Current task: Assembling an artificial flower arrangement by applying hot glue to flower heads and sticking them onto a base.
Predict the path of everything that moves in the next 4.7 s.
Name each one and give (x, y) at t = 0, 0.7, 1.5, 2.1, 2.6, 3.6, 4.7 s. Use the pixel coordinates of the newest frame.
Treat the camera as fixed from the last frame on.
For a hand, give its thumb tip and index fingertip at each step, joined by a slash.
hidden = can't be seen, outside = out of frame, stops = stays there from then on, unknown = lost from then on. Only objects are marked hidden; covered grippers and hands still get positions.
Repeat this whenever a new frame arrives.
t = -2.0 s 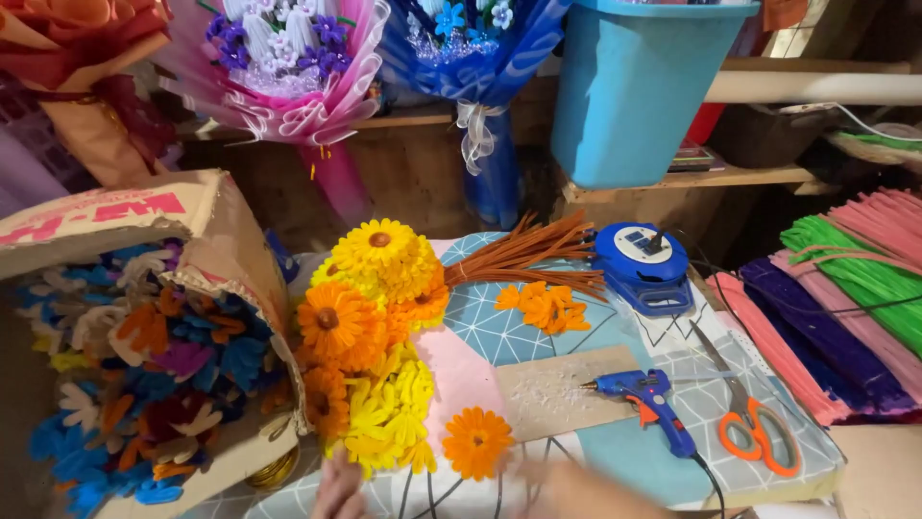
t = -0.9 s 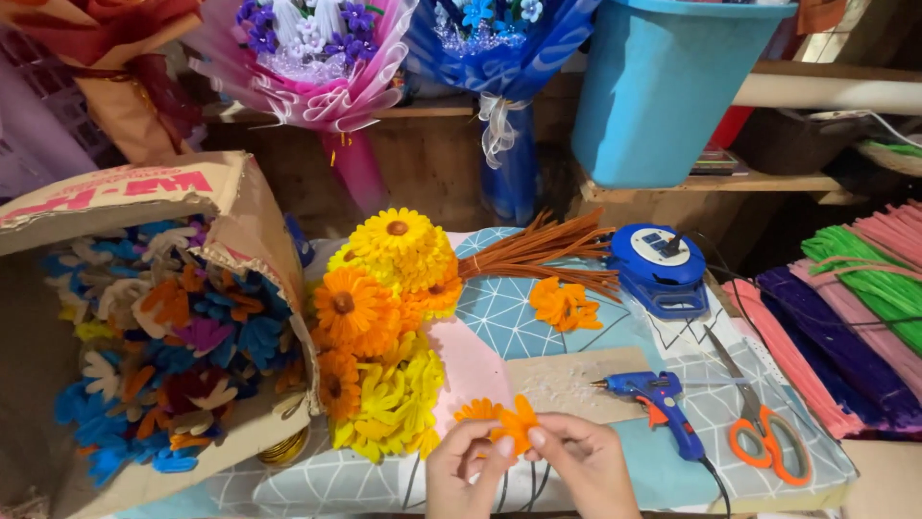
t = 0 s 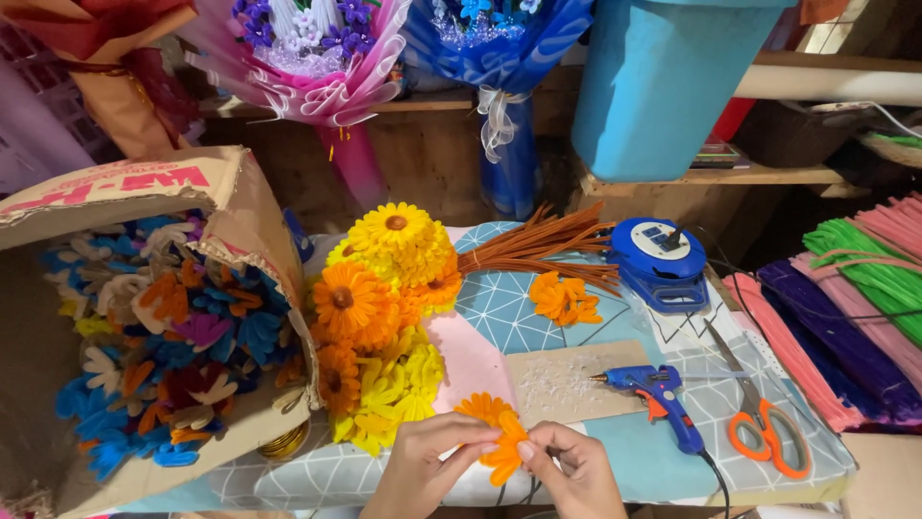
orange petal piece: (506, 448) (501, 446) (510, 406) (521, 402) (521, 417) (496, 407) (495, 415)
blue hot glue gun: (653, 385) (653, 385) (653, 385) (653, 385) (653, 385) (684, 370) (598, 438)
left hand: (495, 446)/(503, 433) (499, 433)/(497, 437) (516, 421)/(517, 423) (510, 418)/(512, 421) (513, 407)/(521, 406) (496, 409)/(499, 420) (497, 414)/(499, 431)
right hand: (521, 438)/(517, 457) (517, 433)/(511, 446) (522, 416)/(517, 424) (530, 405)/(527, 422) (532, 414)/(534, 433) (652, 389)/(664, 399) (577, 456)/(578, 427)

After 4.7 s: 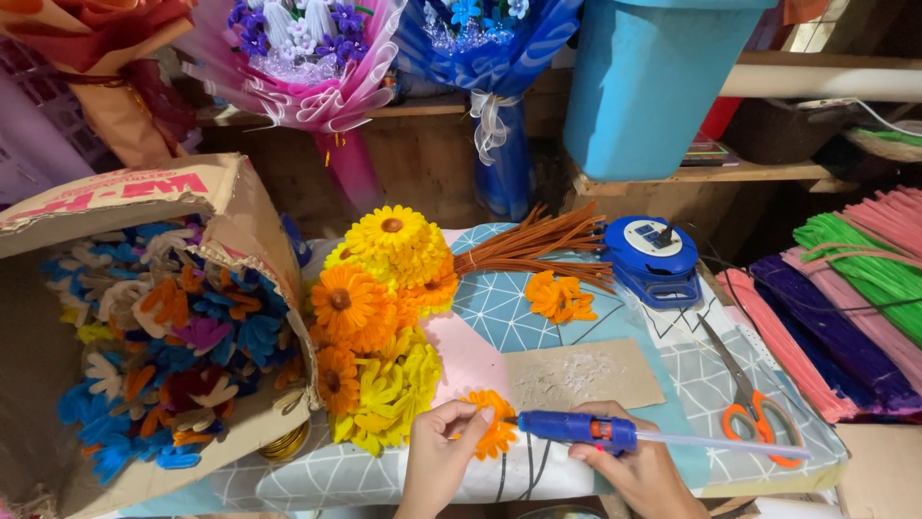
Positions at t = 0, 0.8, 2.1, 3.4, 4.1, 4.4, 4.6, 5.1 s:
orange flower head: (493, 437) (493, 437) (493, 437) (495, 418) (498, 425) (495, 437) (491, 438) (490, 447)
orange petal piece: (486, 408) (486, 409) (547, 450) (508, 406) hidden hidden hidden hidden
blue hot glue gun: (588, 430) (597, 430) (656, 371) stops
left hand: (490, 410)/(492, 427) (487, 411)/(489, 425) (539, 432)/(546, 432) (486, 422)/(465, 390) (492, 438)/(466, 395) (499, 440)/(467, 400) (500, 443)/(469, 399) (502, 454)/(479, 403)
right hand: (570, 450)/(571, 421) (580, 446)/(586, 415) (550, 450)/(526, 451) (518, 400)/(527, 414) (513, 401)/(521, 415) (508, 412)/(522, 422) (506, 414)/(514, 425) (484, 430)/(488, 429)

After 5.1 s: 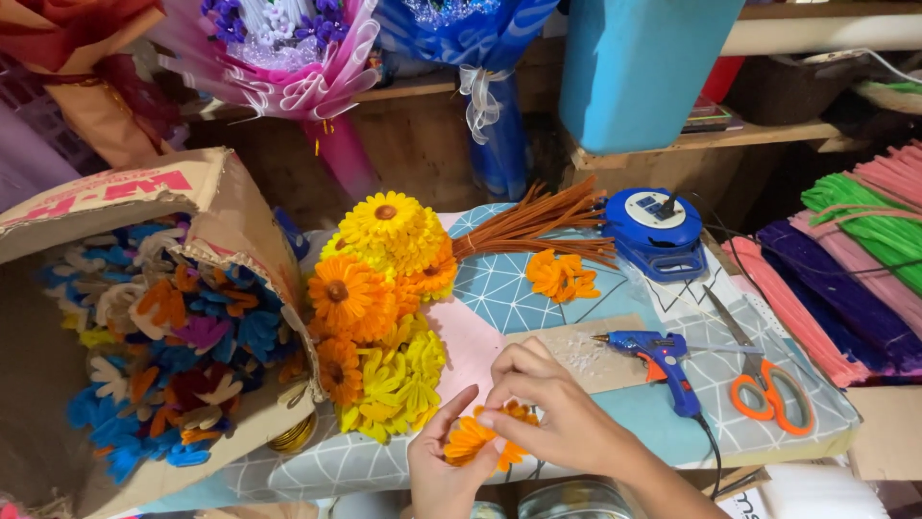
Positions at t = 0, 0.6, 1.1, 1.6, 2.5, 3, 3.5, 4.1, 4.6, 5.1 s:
orange petal piece: hidden hidden hidden hidden hidden hidden (528, 276) (509, 355) (509, 371) (492, 379)
left hand: (504, 439)/(480, 388) (498, 438)/(475, 391) (494, 442)/(469, 393) (484, 413)/(473, 390) (429, 398)/(452, 428) (463, 392)/(473, 395) (470, 390)/(477, 388) (495, 389)/(489, 359) (490, 400)/(490, 384) (500, 393)/(510, 400)
right hand: (482, 418)/(486, 417) (525, 425)/(528, 422) (536, 401)/(532, 407) (565, 338)/(558, 341) (570, 274)/(555, 277) (528, 276)/(553, 283) (528, 272)/(532, 278) (527, 348)/(526, 346) (523, 376)/(526, 396) (506, 383)/(505, 396)

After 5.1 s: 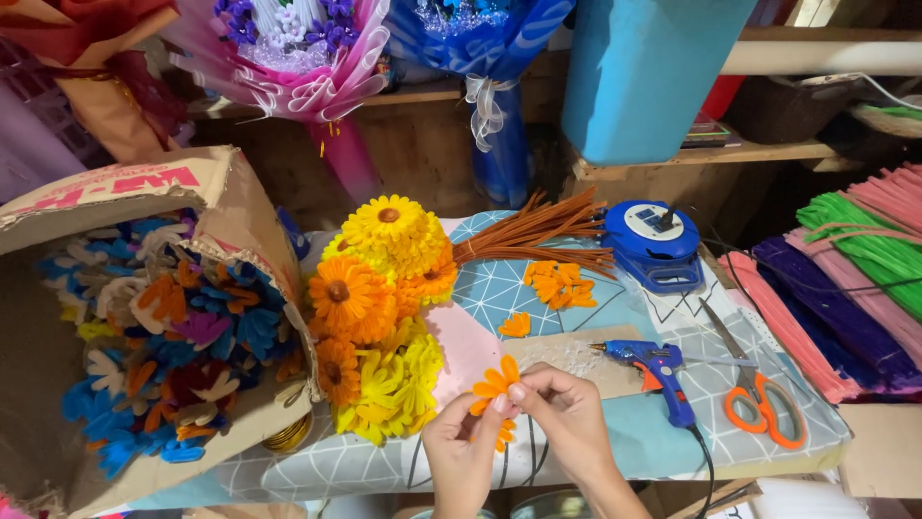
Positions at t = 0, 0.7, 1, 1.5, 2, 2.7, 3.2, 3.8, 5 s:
orange petal piece: (496, 385) (490, 384) (506, 398) (500, 434) (495, 419) (495, 405) (504, 386) (488, 391) (493, 389)
left hand: (503, 400)/(513, 406) (497, 397)/(503, 402) (462, 396)/(472, 369) (485, 429)/(495, 412) (479, 423)/(485, 391) (486, 424)/(483, 409) (494, 429)/(481, 386) (493, 411)/(492, 416) (484, 418)/(473, 392)
right hand: (509, 389)/(508, 402) (501, 399)/(497, 393) (527, 393)/(525, 400) (508, 429)/(512, 439) (510, 419)/(507, 428) (513, 402)/(511, 418) (516, 392)/(511, 407) (501, 401)/(500, 410) (512, 388)/(512, 399)

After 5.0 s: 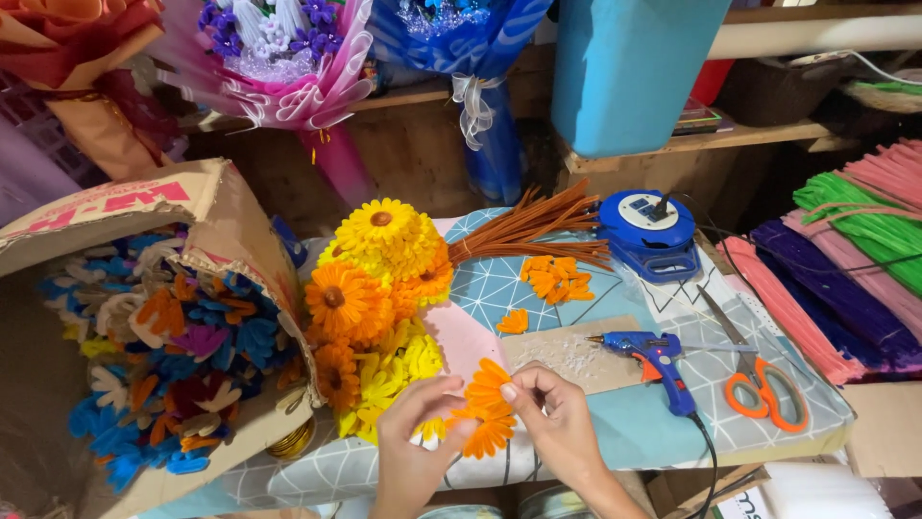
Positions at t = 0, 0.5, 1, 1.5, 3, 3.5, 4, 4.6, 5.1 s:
orange petal piece: (488, 388) (493, 388) (490, 392) (502, 387) (497, 398) (499, 403) (500, 404) (502, 398) (551, 431)
blue hot glue gun: (651, 349) (651, 349) (651, 349) (651, 349) (601, 419) (598, 421) (600, 404) (653, 359) (659, 358)
left hand: (479, 417)/(467, 391) (496, 408)/(490, 385) (500, 406)/(504, 416) (507, 411)/(497, 385) (496, 397)/(503, 400) (500, 401)/(507, 403) (501, 401)/(510, 407) (491, 391)/(498, 386) (531, 418)/(546, 399)
right hand: (507, 386)/(508, 397) (507, 391)/(508, 405) (505, 398)/(500, 401) (517, 386)/(517, 400) (590, 436)/(584, 402) (587, 437)/(581, 406) (584, 430)/(586, 389) (663, 354)/(677, 389) (561, 434)/(549, 433)

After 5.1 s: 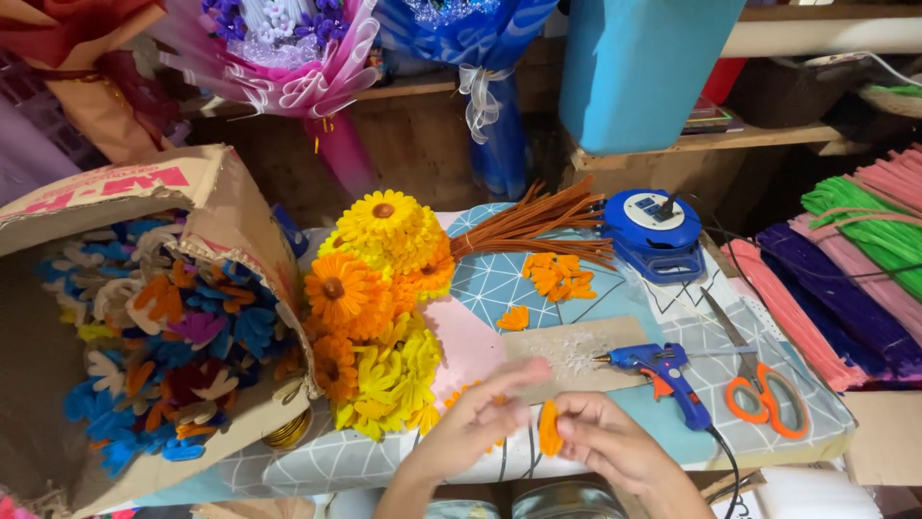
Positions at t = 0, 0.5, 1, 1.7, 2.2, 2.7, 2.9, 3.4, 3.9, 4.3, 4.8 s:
orange flower head: (461, 398) (487, 429) (484, 406) (500, 412) (505, 423) (502, 429) (505, 431) (493, 421) (500, 424) (498, 412) (495, 420)
orange petal piece: (549, 428) (576, 381) (534, 393) (526, 400) (527, 404) hidden hidden hidden hidden hidden hidden
left hand: (529, 415)/(545, 396) (487, 432)/(475, 400) (482, 399)/(480, 390) (499, 406)/(485, 380) (517, 424)/(492, 386) (518, 427)/(486, 383) (515, 426)/(491, 387) (505, 418)/(478, 381) (516, 426)/(502, 394) (506, 410)/(488, 384) (503, 415)/(475, 372)
right hand: (559, 432)/(547, 430) (586, 385)/(580, 387) (545, 392)/(539, 398) (534, 391)/(533, 406) (529, 395)/(535, 408) (527, 405)/(538, 417) (530, 407)/(538, 416) (521, 407)/(520, 394) (512, 383)/(516, 394) (532, 393)/(530, 397) (517, 408)/(524, 383)

